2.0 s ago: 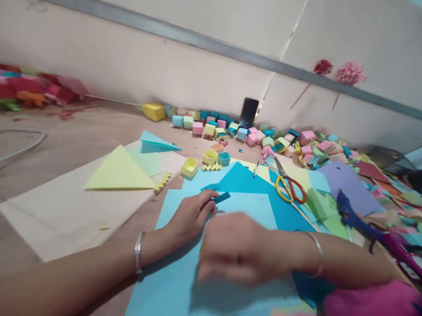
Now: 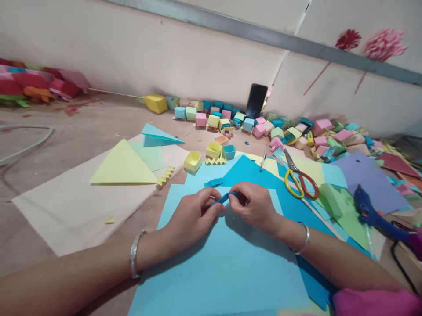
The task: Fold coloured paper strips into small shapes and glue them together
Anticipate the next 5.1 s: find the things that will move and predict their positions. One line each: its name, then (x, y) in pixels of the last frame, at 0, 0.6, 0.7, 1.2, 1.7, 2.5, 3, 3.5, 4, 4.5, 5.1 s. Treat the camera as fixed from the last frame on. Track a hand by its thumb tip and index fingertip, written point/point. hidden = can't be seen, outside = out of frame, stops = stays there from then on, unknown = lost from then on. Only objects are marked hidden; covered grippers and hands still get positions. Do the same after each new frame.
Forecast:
teal folded paper strip: (224, 198) (224, 201) (223, 204) (223, 208) (223, 210) (224, 212) (223, 210) (223, 211) (222, 212) (224, 204) (224, 202)
left hand: (222, 205)/(221, 204) (222, 206)/(216, 221) (220, 207)/(219, 220) (222, 207)/(221, 219) (222, 206)/(217, 220) (227, 206)/(223, 219) (223, 205)/(225, 214) (220, 208)/(222, 215) (216, 215)/(215, 222) (219, 205)/(222, 211) (221, 207)/(222, 208)
right hand: (234, 195)/(232, 200) (229, 199)/(229, 204) (229, 202)/(228, 206) (230, 201)/(227, 205) (228, 202)/(224, 200) (234, 205)/(223, 210) (233, 204)/(222, 209) (230, 204)/(223, 207) (222, 215)/(234, 220) (227, 209)/(235, 213) (228, 204)/(233, 212)

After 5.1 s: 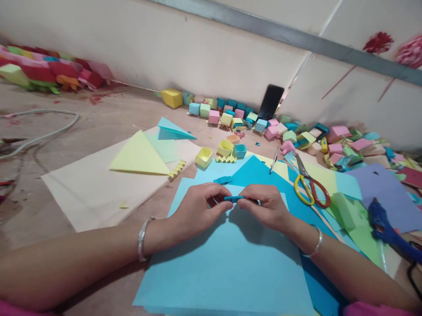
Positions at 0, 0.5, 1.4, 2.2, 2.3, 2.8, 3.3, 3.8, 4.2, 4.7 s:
right hand: (238, 201)/(242, 210) (236, 201)/(233, 205) (237, 202)/(236, 207) (239, 202)/(234, 205) (239, 201)/(234, 207) (240, 201)/(242, 216) (233, 200)/(239, 197) (236, 203)/(240, 197) (237, 203)/(238, 198) (245, 200)/(239, 203)

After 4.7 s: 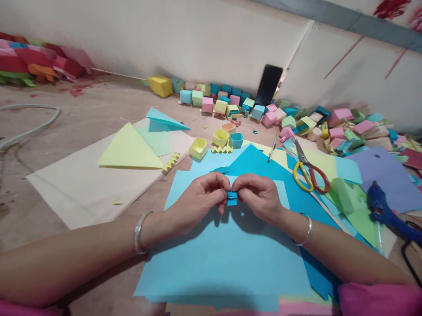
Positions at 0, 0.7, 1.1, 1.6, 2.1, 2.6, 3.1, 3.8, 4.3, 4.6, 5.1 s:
teal folded paper strip: (232, 198) (228, 192) (227, 201) (235, 185) (233, 186) (232, 182) (229, 192) stops
left hand: (225, 199)/(228, 193) (229, 191)/(223, 182) (224, 197)/(224, 191) (232, 187)/(232, 189) (230, 191)/(231, 192) (227, 189)/(229, 185) (225, 197)/(226, 195) (226, 198)/(225, 194) (229, 195)/(227, 197) stops
right hand: (242, 191)/(234, 194) (234, 190)/(231, 189) (233, 198)/(236, 206) (244, 180)/(244, 190) (240, 182)/(233, 185) (232, 188)/(229, 178) (234, 196)/(233, 196) (235, 197)/(232, 195) (236, 194)/(233, 191) (235, 194)/(230, 188) (237, 189)/(231, 187)

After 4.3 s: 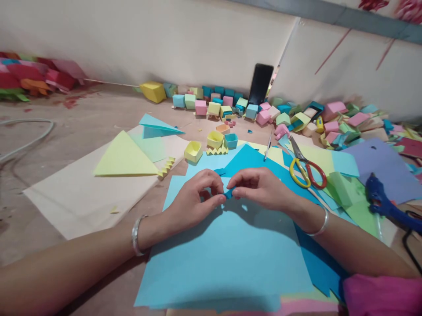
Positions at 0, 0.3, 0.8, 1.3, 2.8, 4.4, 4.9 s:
teal folded paper strip: (229, 194) (228, 193) (226, 193) (230, 199) (248, 235) hidden hidden
blue hot glue gun: (386, 206) (386, 206) (386, 206) (386, 206) (386, 206) (386, 206) (389, 195)
left hand: (225, 197)/(222, 198) (224, 198)/(227, 201) (223, 198)/(226, 200) (231, 209)/(228, 215) (229, 238)/(243, 234) unknown
right hand: (231, 196)/(229, 192) (231, 196)/(226, 190) (232, 190)/(226, 189) (231, 195)/(228, 197) (258, 245)/(254, 231) (296, 265)/(282, 232) (394, 205)/(394, 190)

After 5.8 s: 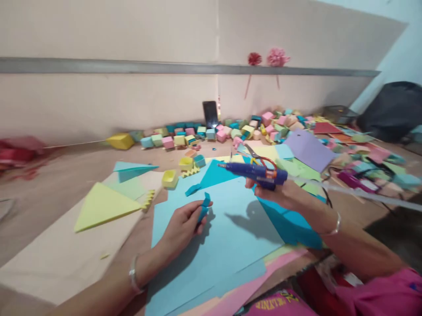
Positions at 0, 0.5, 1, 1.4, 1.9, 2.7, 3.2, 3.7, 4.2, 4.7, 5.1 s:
teal folded paper strip: (205, 207) (205, 205) (207, 206) (208, 207) (207, 206) (213, 206) (229, 219) (231, 216) (232, 212) (233, 212) (229, 210)
blue hot glue gun: (258, 174) (245, 207) (241, 210) (241, 211) (242, 211) (249, 195) (250, 200) (249, 198) (252, 197) (254, 196) (254, 194)
left hand: (208, 205)/(210, 211) (206, 205)/(212, 206) (207, 207)/(213, 209) (208, 208)/(214, 210) (207, 208)/(212, 211) (210, 211)/(216, 222) (217, 229)/(229, 223) (230, 224)/(231, 216) (229, 215)/(227, 217) (227, 216)/(232, 216) (225, 213)/(230, 214)
right hand: (255, 190)/(253, 185) (241, 210)/(249, 216) (240, 213)/(248, 217) (240, 214)/(249, 217) (241, 215)/(250, 217) (235, 214)/(237, 206) (230, 227)/(235, 214) (234, 220)/(237, 211) (236, 216)/(239, 207) (237, 215)/(240, 207) (238, 208)/(240, 207)

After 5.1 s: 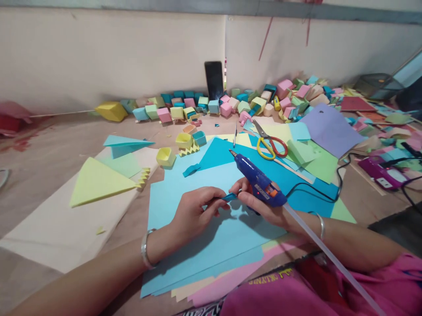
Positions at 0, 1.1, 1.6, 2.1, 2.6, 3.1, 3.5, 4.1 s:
teal folded paper strip: (229, 197) (229, 198) (217, 181) (214, 178) stops
blue hot glue gun: (259, 181) (248, 184) (255, 183) (253, 187) (252, 187) (249, 192) (251, 188) (252, 187)
left hand: (224, 200)/(229, 202) (230, 204)/(232, 205) (222, 188)/(221, 183) (218, 184)/(219, 174) (218, 185)/(221, 173) (217, 185)/(219, 172) (218, 186)/(221, 173) (216, 183)/(216, 172)
right hand: (239, 197)/(242, 195) (233, 212)/(238, 194) (239, 204)/(246, 194) (240, 203)/(260, 201) (239, 203)/(262, 202) (236, 207)/(259, 205) (238, 202)/(262, 201) (241, 199)/(263, 200)

